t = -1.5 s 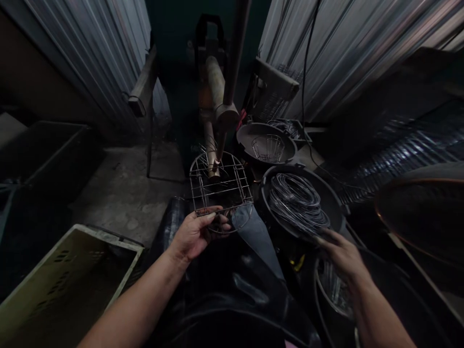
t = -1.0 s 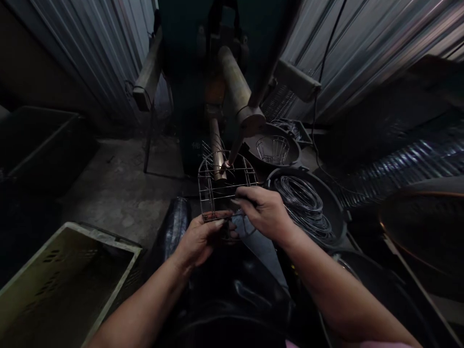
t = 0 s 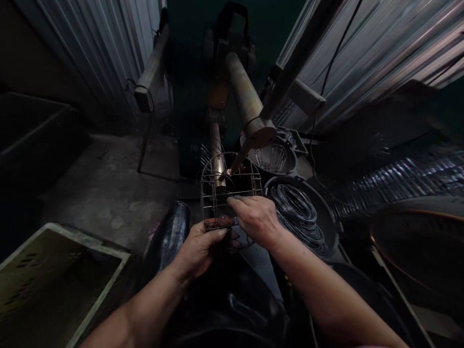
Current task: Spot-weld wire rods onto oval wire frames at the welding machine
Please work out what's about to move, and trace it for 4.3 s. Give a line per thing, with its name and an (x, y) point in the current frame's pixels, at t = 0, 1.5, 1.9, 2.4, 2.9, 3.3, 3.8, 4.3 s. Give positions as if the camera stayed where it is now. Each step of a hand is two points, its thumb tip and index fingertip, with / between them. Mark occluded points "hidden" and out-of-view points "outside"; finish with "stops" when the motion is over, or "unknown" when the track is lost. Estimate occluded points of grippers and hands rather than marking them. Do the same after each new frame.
oval wire grid jig: (231, 193) (229, 180) (227, 179) (228, 183) (233, 177) (232, 179) (213, 269) (218, 264)
oval wire ring: (231, 191) (228, 179) (227, 178) (228, 182) (233, 176) (232, 178) (213, 268) (218, 263)
left hand: (228, 231)/(231, 223) (226, 211)/(230, 205) (226, 206)/(232, 200) (226, 206)/(233, 201) (222, 194)/(229, 190) (221, 194)/(230, 190) (191, 269)/(201, 259) (193, 271)/(199, 242)
right hand: (235, 206)/(228, 203) (235, 191)/(227, 190) (233, 187)/(228, 187) (240, 185)/(234, 181) (254, 162)/(255, 160) (253, 166)/(255, 163) (305, 267)/(296, 259) (260, 247)/(256, 236)

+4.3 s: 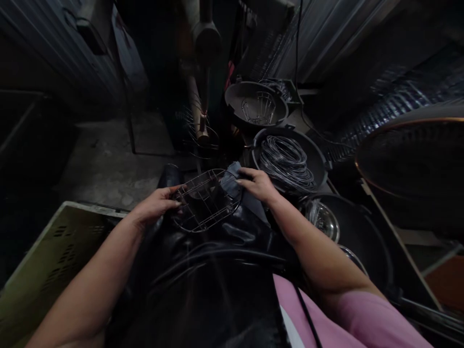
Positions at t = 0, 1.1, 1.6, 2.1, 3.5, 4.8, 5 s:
oval wire grid jig: (206, 200) (202, 214) (202, 217) (205, 221) (197, 215) (179, 202) (183, 202)
oval wire ring: (206, 199) (201, 213) (202, 216) (205, 218) (206, 201) (183, 140) (187, 143)
left hand: (183, 204)/(188, 188) (165, 214)/(168, 205) (166, 222)/(170, 215) (166, 225)/(171, 218) (163, 223)/(169, 213) (167, 217)/(166, 206) (168, 216)/(166, 205)
right hand: (241, 182)/(238, 176) (227, 203)/(234, 200) (227, 198)/(234, 199) (232, 202)/(234, 199) (218, 186)/(228, 182) (205, 119)/(206, 111) (204, 120)/(207, 113)

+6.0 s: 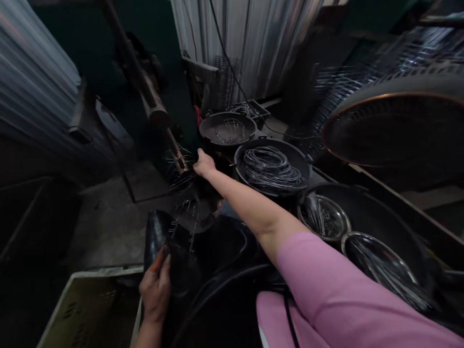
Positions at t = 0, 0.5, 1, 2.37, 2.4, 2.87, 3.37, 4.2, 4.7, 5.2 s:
oval wire grid jig: (184, 228) (224, 219) (198, 209) (246, 223) (245, 222) (243, 218) (235, 222) (230, 231) (234, 224) (233, 224)
oval wire ring: hidden hidden hidden hidden hidden (293, 147) (308, 169) (297, 179) (237, 219) (233, 221)
left hand: (167, 259)/(162, 246) (199, 220)/(199, 216) (180, 225)/(180, 218) (220, 236)/(221, 227) (219, 234)/(219, 226) (217, 233)/(214, 218) (204, 234)/(203, 225) (202, 249)/(199, 237) (206, 237)/(206, 226) (202, 235)/(207, 226)
right hand: (196, 167)/(195, 156) (269, 171)/(270, 164) (260, 197)/(258, 187) (276, 171)/(276, 164) (273, 167)/(273, 159) (296, 142)/(296, 140) (353, 170)/(356, 165) (339, 173)/(340, 170) (260, 194)/(263, 190) (257, 196)/(258, 192)

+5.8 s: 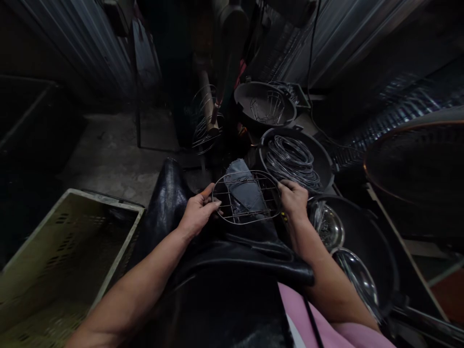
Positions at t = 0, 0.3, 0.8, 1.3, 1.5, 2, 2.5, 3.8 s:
oval wire grid jig: (246, 198) (247, 197) (245, 199) (245, 199) (246, 196) (245, 183) (231, 194) (238, 205)
oval wire ring: (246, 196) (247, 196) (245, 198) (245, 198) (246, 195) (245, 181) (231, 193) (238, 204)
left hand: (221, 203)/(214, 184) (220, 201)/(215, 188) (220, 203)/(213, 187) (225, 221)/(212, 186) (225, 219)/(212, 185) (219, 212)/(208, 173) (200, 192)/(201, 184) (209, 194)/(214, 191)
right hand: (278, 183)/(277, 181) (273, 185)/(275, 181) (273, 191)/(275, 183) (276, 213)/(275, 187) (275, 212)/(275, 185) (284, 194)/(279, 168) (261, 178)/(261, 184) (284, 198)/(280, 197)

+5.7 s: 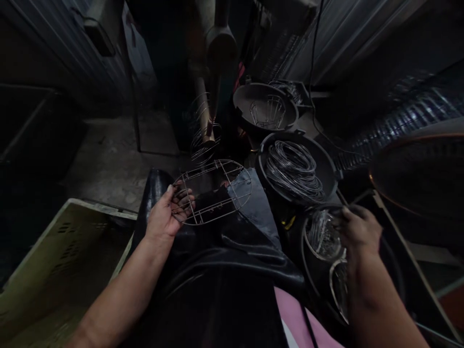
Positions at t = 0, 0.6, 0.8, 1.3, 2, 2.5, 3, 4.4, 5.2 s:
oval wire grid jig: (212, 192) (204, 193) (205, 193) (206, 196) (207, 194) (206, 186) (206, 185) (208, 162) (210, 154)
oval wire ring: (212, 191) (204, 192) (205, 193) (206, 195) (207, 193) (206, 185) (206, 184) (208, 161) (210, 153)
short straight wire rod: (336, 211) (213, 186) (209, 187) (207, 187) (207, 188) (207, 182) (208, 178) (214, 159) (214, 149)
left hand: (172, 189)/(181, 184) (162, 188)/(171, 181) (163, 187)/(170, 180) (163, 187)/(172, 180) (165, 188)/(174, 182) (168, 180)/(176, 176) (174, 177)/(174, 171) (174, 149)/(172, 143) (175, 141)/(174, 135)
right hand: (328, 202)/(325, 198) (214, 194)/(213, 190) (211, 193)/(210, 190) (209, 195)/(208, 191) (209, 195)/(209, 192) (208, 186)/(208, 184) (209, 185)/(209, 183) (214, 162)/(213, 160) (214, 152)/(213, 150)

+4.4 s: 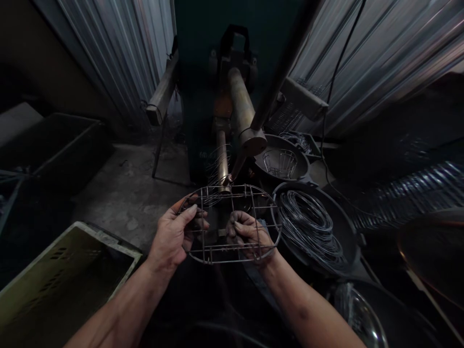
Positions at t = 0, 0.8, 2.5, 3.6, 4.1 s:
oval wire grid jig: (229, 223) (231, 215) (252, 237) (241, 248) (241, 249)
oval wire ring: (229, 222) (231, 214) (252, 236) (241, 247) (241, 248)
short straight wire rod: (235, 220) (236, 210) (258, 234) (255, 244) (257, 245)
left hand: (198, 207)/(196, 197) (200, 198)/(200, 189) (225, 225)/(224, 215) (204, 236)/(205, 225) (206, 237)/(207, 225)
right hand: (235, 225)/(234, 221) (236, 215)/(235, 210) unknown

